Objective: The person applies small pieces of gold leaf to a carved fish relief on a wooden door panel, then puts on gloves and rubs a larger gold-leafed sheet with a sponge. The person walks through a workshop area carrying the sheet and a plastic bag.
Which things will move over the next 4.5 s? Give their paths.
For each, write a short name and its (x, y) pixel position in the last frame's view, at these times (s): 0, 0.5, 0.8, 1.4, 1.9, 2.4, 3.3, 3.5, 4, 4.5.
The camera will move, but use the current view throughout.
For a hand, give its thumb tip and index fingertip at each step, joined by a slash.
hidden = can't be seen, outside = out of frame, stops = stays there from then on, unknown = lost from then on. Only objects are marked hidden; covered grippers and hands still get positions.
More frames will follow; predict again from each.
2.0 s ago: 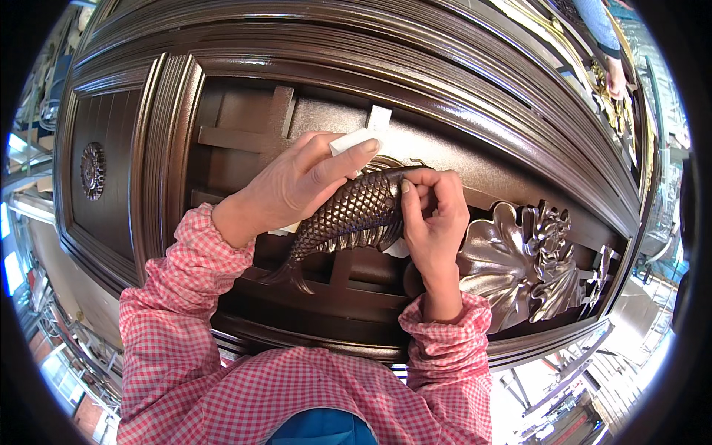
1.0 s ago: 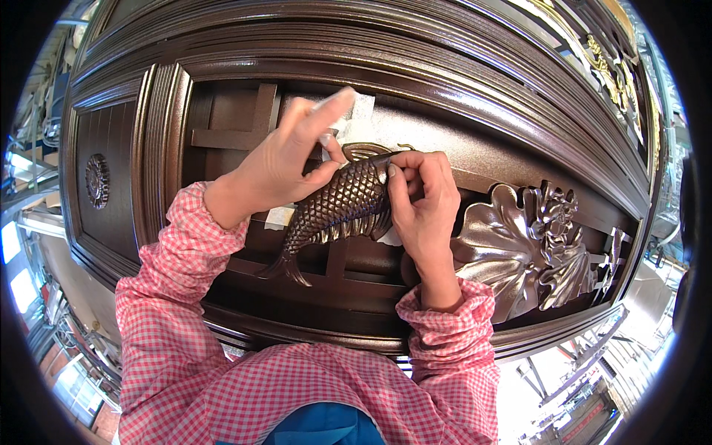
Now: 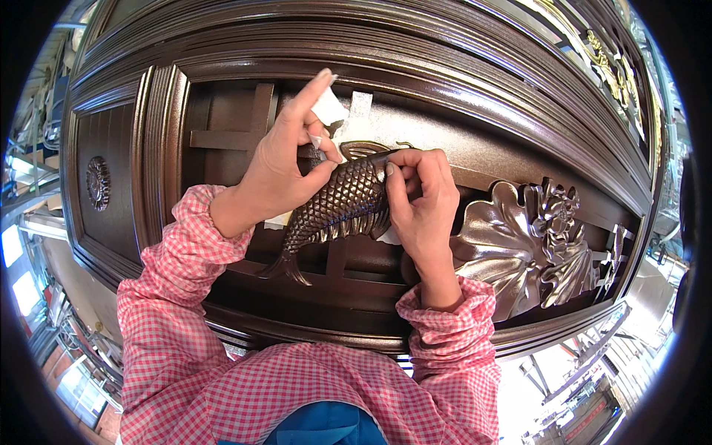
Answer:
long strip of white masking tape: (327, 107) (333, 119) (350, 129) (384, 151) (332, 121) (293, 89) (301, 79) (312, 69) (184, 137) (168, 165)
tiny scrap of white masking tape: (316, 142) hidden hidden hidden (314, 151) hidden hidden hidden (211, 157) (191, 185)
left hand: (327, 159)/(327, 81) (333, 166)/(349, 119) (335, 167)/(369, 123) (336, 169)/(396, 162) (323, 155)/(337, 95) (330, 161)/(295, 69) (335, 156)/(316, 63) (335, 147)/(334, 61) (238, 178)/(188, 125) (211, 187)/(160, 159)
right hand: (395, 169)/(398, 163) (395, 169)/(398, 163) (395, 170)/(398, 164) (394, 170)/(399, 163) (395, 172)/(397, 164) (397, 172)/(397, 162) (397, 167)/(398, 161) (396, 169)/(397, 161) (381, 169)/(357, 159) (387, 175)/(348, 151)

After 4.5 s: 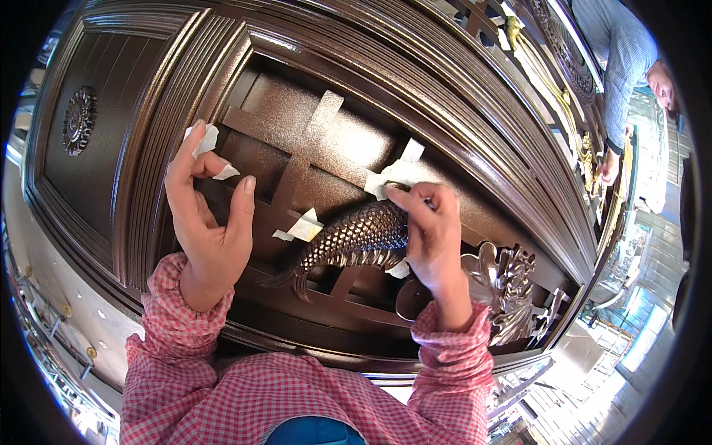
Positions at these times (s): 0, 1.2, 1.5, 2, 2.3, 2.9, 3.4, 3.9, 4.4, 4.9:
long strip of white masking tape: (202, 138) (313, 309) (287, 302) (315, 292) (330, 290) (353, 267) (350, 270) (349, 265) (348, 269) (336, 321)
tiny scrap of white masking tape: (226, 172) (330, 339) (315, 339) (356, 289) (362, 286) (379, 258) (378, 253) (377, 255) (376, 258) (360, 302)
left hand: (243, 181)/(200, 128) (296, 340)/(307, 280) (288, 332)/(269, 276) (284, 290)/(314, 264) (309, 312)/(325, 274) (323, 303)/(349, 283) (332, 297)/(348, 275) (333, 292)/(346, 266) (336, 296)/(348, 275) (336, 327)/(330, 311)
right hand: (411, 217)/(391, 189) (341, 337)/(339, 330) (325, 338)/(326, 335) (365, 296)/(361, 290) (348, 295)/(368, 285) (367, 273)/(388, 264) (367, 268)/(387, 259) (366, 264)/(390, 254) (364, 275)/(388, 265) (355, 323)/(375, 307)

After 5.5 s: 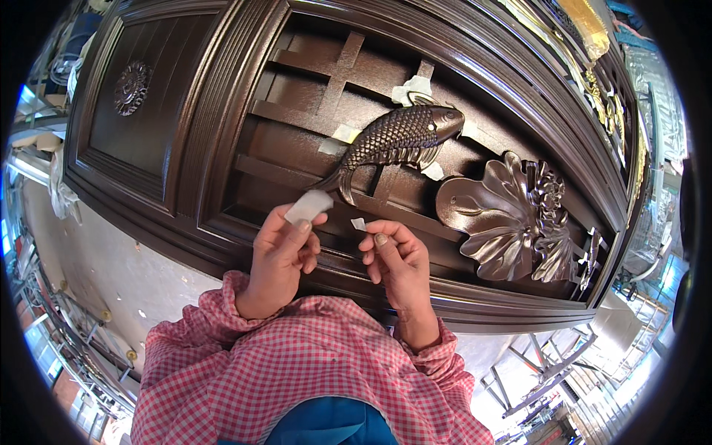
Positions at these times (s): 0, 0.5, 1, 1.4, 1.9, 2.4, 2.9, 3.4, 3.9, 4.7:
long strip of white masking tape: (309, 207) (330, 221) (371, 217) (371, 206) (370, 206) (371, 206) (372, 207) (368, 206) (366, 204) (366, 198)
tiny scrap of white masking tape: (358, 224) (344, 266) hidden hidden hidden hidden hidden hidden hidden hidden
left hand: (311, 227)/(311, 210) (336, 267)/(326, 221) (350, 266)/(353, 243) (359, 250)/(361, 223) (360, 246)/(363, 213) (361, 247)/(364, 213) (358, 235)/(357, 210) (356, 185)/(353, 181) (352, 180)/(346, 177) (352, 178)/(347, 174)
right hand: (378, 235)/(368, 227) (370, 237)/(381, 214) (382, 205)/(387, 205) (375, 196)/(380, 190) (377, 196)/(381, 189) (373, 196)/(380, 189) (374, 198)/(380, 192) (370, 198)/(378, 191) (371, 201)/(389, 177) (371, 210)/(386, 210)

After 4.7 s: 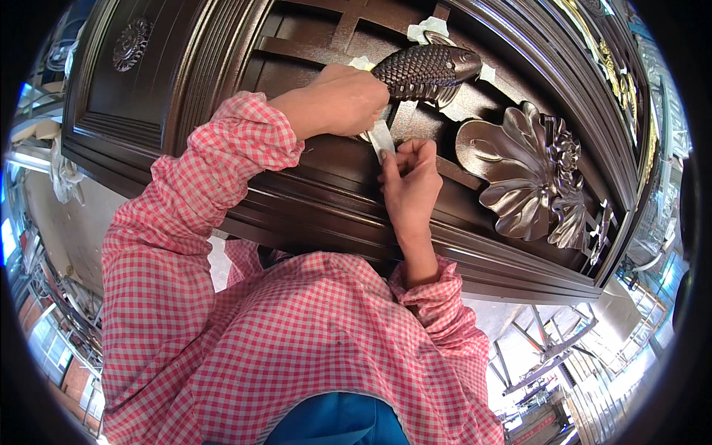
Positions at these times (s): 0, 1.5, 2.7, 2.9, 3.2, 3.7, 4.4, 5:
short piece of white masking tape: hidden hidden (416, 175) (409, 179) (367, 182) (336, 149) (321, 110) (322, 112)
left hand: (365, 118)/(359, 114) (380, 136)/(367, 113) (370, 148)/(374, 109) (368, 147)/(370, 107) (357, 177)/(360, 173) (330, 145)/(330, 149) (313, 110)/(310, 113) (317, 111)/(314, 114)
right hand: (386, 152)/(402, 152) (388, 144)/(391, 151) (412, 172)/(423, 172) (399, 181)/(412, 173) (364, 185)/(374, 173) (375, 161)/(388, 151) (347, 104)/(347, 100) (338, 111)/(343, 106)

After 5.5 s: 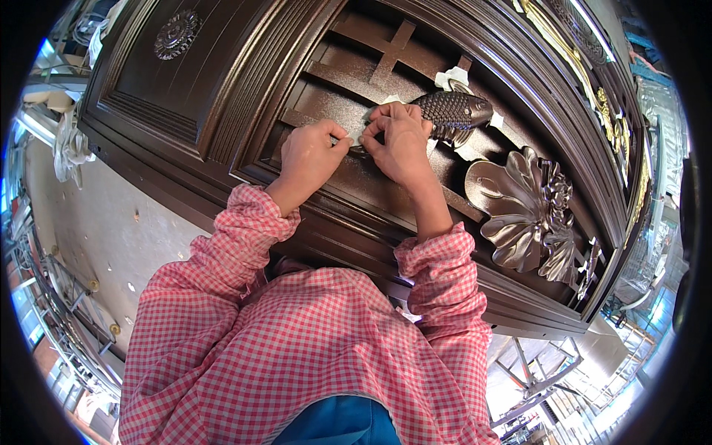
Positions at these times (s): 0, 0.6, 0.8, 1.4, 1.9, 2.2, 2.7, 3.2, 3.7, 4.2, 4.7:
tiny scrap of white masking tape: hidden hidden hidden hidden (307, 167) (341, 171) (343, 166) (335, 149) (339, 148) (340, 148) hidden
left hand: (348, 140)/(339, 138) (349, 143)/(328, 123) (354, 140)/(335, 121) (333, 139)/(342, 125) (306, 128)/(330, 139) (304, 132)/(343, 148) (319, 141)/(327, 138) (333, 153)/(328, 154) (334, 145)/(327, 144) stops
right hand: (366, 140)/(371, 138) (394, 132)/(400, 120) (414, 152)/(418, 141) (420, 190)/(424, 180) (394, 199)/(393, 188) (354, 181)/(345, 179) (353, 173)/(350, 177) (348, 164)/(347, 162) (346, 168)/(348, 162) (347, 185)/(344, 156) (343, 187)/(344, 153)

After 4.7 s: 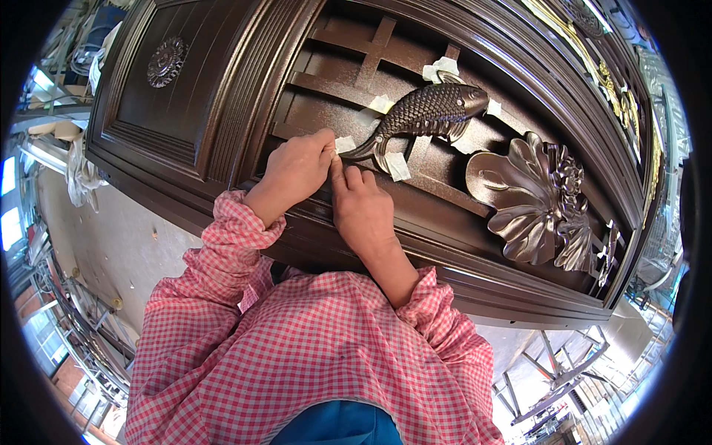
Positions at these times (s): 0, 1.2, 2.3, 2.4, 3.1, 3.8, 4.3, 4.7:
left hand: (331, 149)/(323, 149) (329, 154)/(305, 142) (326, 154)/(317, 137) (326, 154)/(317, 138) (327, 156)/(322, 143) (329, 159)/(327, 155) (321, 148)/(320, 143) (328, 144)/(322, 142)
right hand: (342, 193)/(338, 159) (346, 196)/(350, 178) (345, 194)/(351, 179) (345, 194)/(351, 180) (345, 194)/(350, 184) (345, 194)/(349, 185) (345, 178)/(345, 176) (326, 157)/(322, 159)

